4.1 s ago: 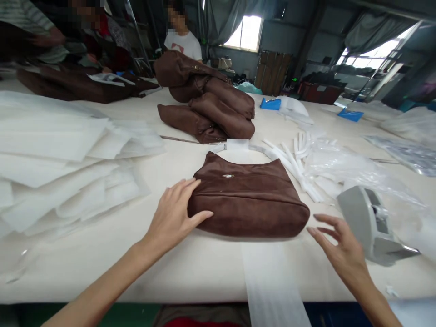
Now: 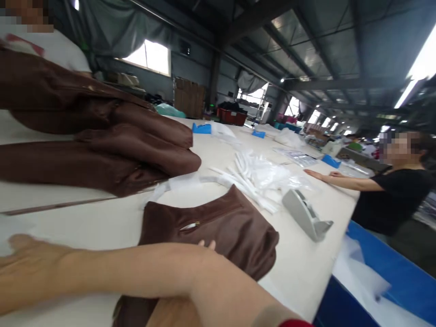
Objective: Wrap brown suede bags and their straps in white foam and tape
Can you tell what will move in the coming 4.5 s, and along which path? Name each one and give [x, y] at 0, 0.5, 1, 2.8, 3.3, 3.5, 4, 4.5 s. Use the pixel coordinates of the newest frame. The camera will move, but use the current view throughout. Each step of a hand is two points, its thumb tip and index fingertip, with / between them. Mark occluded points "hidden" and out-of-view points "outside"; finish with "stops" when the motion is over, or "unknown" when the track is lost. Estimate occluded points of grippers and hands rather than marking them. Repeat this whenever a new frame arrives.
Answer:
brown suede bag: [208, 241] [210, 249] [203, 247] [182, 250] [187, 245] [188, 244] [193, 240] [199, 232]
white foam padding sheet: hidden outside [312, 235] [274, 266] [273, 266] [273, 266] [273, 266] [286, 274]
white foam tube: hidden hidden hidden hidden [267, 198] [283, 197] [336, 195] [254, 269]

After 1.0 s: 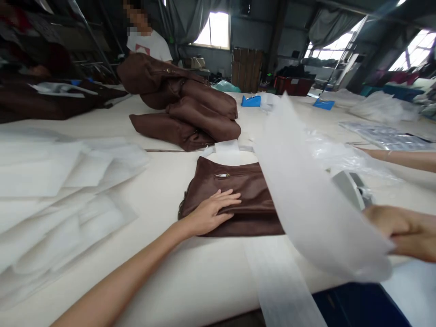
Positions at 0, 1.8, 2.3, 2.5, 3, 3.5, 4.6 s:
brown suede bag: [235, 198] [220, 194] [223, 193] [225, 192] [228, 191] [233, 187] [238, 198]
white foam padding sheet: [313, 195] [265, 208] [265, 208] [265, 208] [265, 209] [272, 214] [264, 211]
white foam tube: hidden hidden [298, 170] [316, 171] [398, 176] [262, 217] hidden
left hand: [232, 215]/[242, 203] [223, 205]/[232, 201] unknown
right hand: [336, 246]/[332, 245] [254, 231]/[249, 216] [286, 148]/[286, 152] unknown

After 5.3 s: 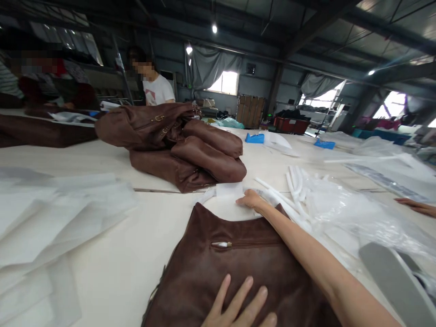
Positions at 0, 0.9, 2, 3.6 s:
brown suede bag: [235, 272] [244, 283] [251, 278] [245, 283]
long white foam wrapping strip: [230, 193] [249, 195] outside [269, 299]
left hand: outside/[272, 316] outside/[278, 320] outside/[270, 313] outside/[243, 323]
right hand: [236, 203]/[240, 197] [252, 187]/[249, 187] outside [263, 275]/[284, 288]

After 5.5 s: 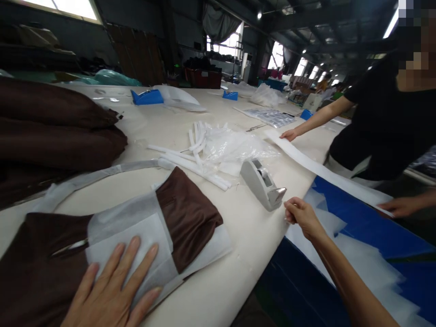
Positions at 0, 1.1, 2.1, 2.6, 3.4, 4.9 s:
brown suede bag: [116, 250] [148, 267] hidden hidden [159, 261] [139, 199]
long white foam wrapping strip: [129, 245] [161, 248] hidden hidden [168, 257] [160, 208]
white foam padding sheet: [210, 251] [210, 251] [210, 251] [210, 251] [210, 251] [274, 247]
piece of clear tape: [284, 203] [148, 215] [147, 213] [147, 213] hidden [198, 155]
piece of clear tape: hidden hidden [281, 189] [290, 220] [106, 250] [140, 164]
left hand: [154, 287]/[157, 252] [162, 298]/[157, 256] unknown
right hand: [286, 205]/[291, 214] [147, 198]/[157, 190] [275, 182]/[281, 190] [289, 207]/[296, 216] [121, 251]/[126, 252] [263, 157]/[255, 151]

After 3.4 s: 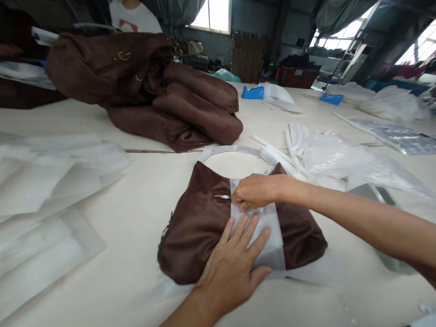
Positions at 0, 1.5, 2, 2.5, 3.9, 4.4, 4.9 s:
brown suede bag: [242, 227] [263, 175] outside outside stops
long white foam wrapping strip: [258, 232] [285, 192] outside outside stops
white foam padding sheet: [310, 272] outside outside outside stops
grey tape dispenser: [381, 218] [381, 218] [381, 218] [381, 218] [378, 225] [396, 235] [387, 214]
piece of clear tape: [236, 202] [375, 156] hidden hidden hidden hidden hidden
clear plastic bag: [354, 163] [354, 163] [354, 163] [354, 163] [343, 161] [342, 165] [343, 168]
right hand: [244, 209]/[246, 211] outside outside [389, 230]/[373, 219] [406, 240]/[410, 241] [435, 246]/[434, 249] [394, 224]/[413, 232]

